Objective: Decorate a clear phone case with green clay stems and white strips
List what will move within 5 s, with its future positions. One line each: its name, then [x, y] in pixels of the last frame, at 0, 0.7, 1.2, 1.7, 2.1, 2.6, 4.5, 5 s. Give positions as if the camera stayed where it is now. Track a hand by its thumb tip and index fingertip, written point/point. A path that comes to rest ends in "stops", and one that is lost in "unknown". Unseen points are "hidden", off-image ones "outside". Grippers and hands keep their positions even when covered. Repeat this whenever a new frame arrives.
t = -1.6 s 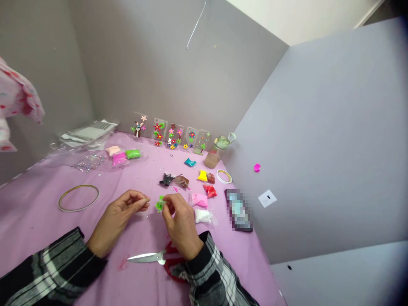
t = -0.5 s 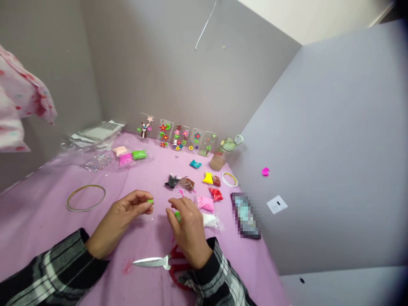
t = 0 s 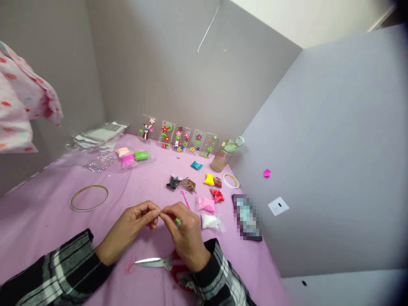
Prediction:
white tape roll with yellow core: [89, 198] [89, 198] [93, 197] [134, 208] [137, 217] [135, 221] [128, 239] [126, 238]
red-handled scissors: [168, 263] [168, 263] [168, 263] [168, 263] [168, 263] [168, 263] [171, 299] [175, 283]
small green clay piece: [159, 215] [161, 213] [150, 245] stops
left hand: [162, 209]/[158, 221] [162, 212]/[160, 213] [106, 207]/[101, 203] [130, 224]/[127, 229] [139, 235]/[136, 240] [136, 239]/[139, 239] [129, 224]/[126, 224] unknown
right hand: [163, 213]/[159, 216] [162, 215]/[158, 216] [157, 236]/[147, 233] [144, 228]/[148, 226] [142, 231]/[148, 230] [150, 230]/[144, 235] outside/[186, 277] unknown

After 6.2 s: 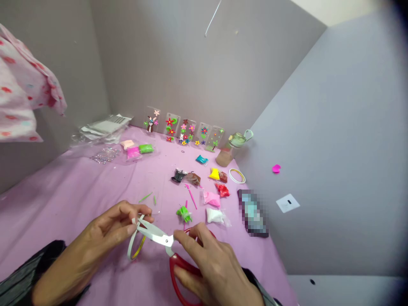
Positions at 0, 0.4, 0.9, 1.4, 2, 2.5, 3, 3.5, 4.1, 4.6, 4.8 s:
white tape roll with yellow core: [138, 237] [142, 230] [108, 187] [113, 165] [123, 153] [123, 154] [131, 163] [133, 163] stops
red-handled scissors: [169, 243] [163, 248] [159, 275] [175, 252] stops
short white tape strip: hidden hidden hidden [129, 195] [139, 179] [151, 179] [148, 186] stops
left hand: [137, 220]/[134, 225] [135, 223]/[131, 226] [116, 214]/[118, 211] [123, 195]/[132, 198] [133, 180]/[140, 179] [132, 178]/[139, 177] [134, 184]/[146, 183] [135, 181]/[147, 183] [138, 184]/[147, 187] [136, 183]/[147, 186] [135, 182]/[146, 185]
right hand: [178, 262]/[171, 236] [172, 269]/[167, 241] [164, 272]/[166, 267] [120, 189]/[132, 200] [135, 178]/[145, 185] [156, 179]/[154, 181] [151, 180]/[147, 185] [148, 180]/[148, 185] [149, 180]/[149, 184] [158, 176]/[159, 179] [159, 176]/[161, 179]

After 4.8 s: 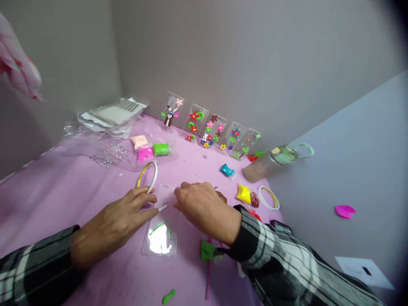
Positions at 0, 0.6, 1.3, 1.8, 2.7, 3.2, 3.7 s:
white tape roll with yellow core: [147, 179] outside outside outside outside [102, 298] outside
left hand: [145, 211]/[160, 213] [135, 293]/[143, 305] [145, 300]/[151, 292] outside unknown
right hand: [178, 200]/[180, 202] [170, 269]/[150, 269] [193, 285]/[180, 285] [197, 285]/[181, 289] outside unknown

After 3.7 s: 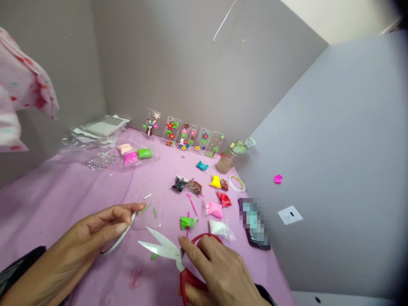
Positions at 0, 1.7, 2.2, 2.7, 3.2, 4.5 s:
white tape roll with yellow core: [119, 234] [127, 193] [119, 177] [106, 187] stops
red-handled scissors: [179, 257] [175, 271] [175, 271] [175, 271] hidden hidden
short white tape strip: hidden [140, 227] [159, 197] [166, 191] [161, 194] hidden
left hand: [125, 221]/[126, 219] [133, 222]/[125, 235] [137, 204]/[142, 200] [130, 211]/[135, 213] [134, 220]/[133, 217] [134, 218]/[134, 216]
right hand: [188, 270]/[179, 241] [138, 214]/[141, 224] [161, 191]/[165, 198] [169, 187]/[168, 192] [162, 190]/[162, 195] [157, 195]/[155, 196]

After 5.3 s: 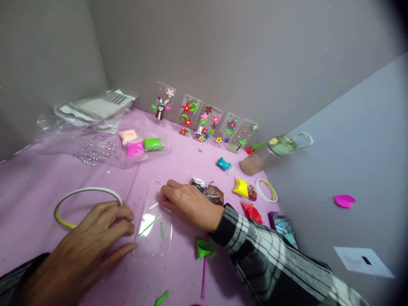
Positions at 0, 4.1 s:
white tape roll with yellow core: [88, 209] outside
short white tape strip: [167, 209] [162, 267]
left hand: [135, 241]/[133, 234] outside

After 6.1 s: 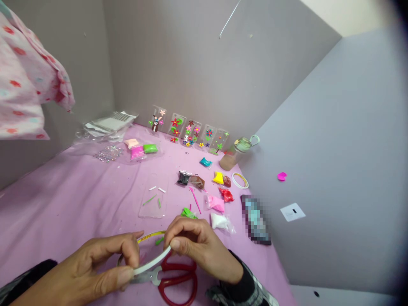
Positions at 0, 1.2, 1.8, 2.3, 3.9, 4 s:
white tape roll with yellow core: [147, 252] [134, 234] [145, 238] [115, 243] [141, 228] [136, 228]
red-handled scissors: [156, 275] [156, 275] [156, 275] [154, 278] [155, 256] [156, 264]
right hand: [166, 242]/[165, 249] [158, 255]/[150, 239] [150, 251]/[139, 257] [166, 284]/[163, 275] [166, 271]/[159, 246] [165, 284]/[159, 256]

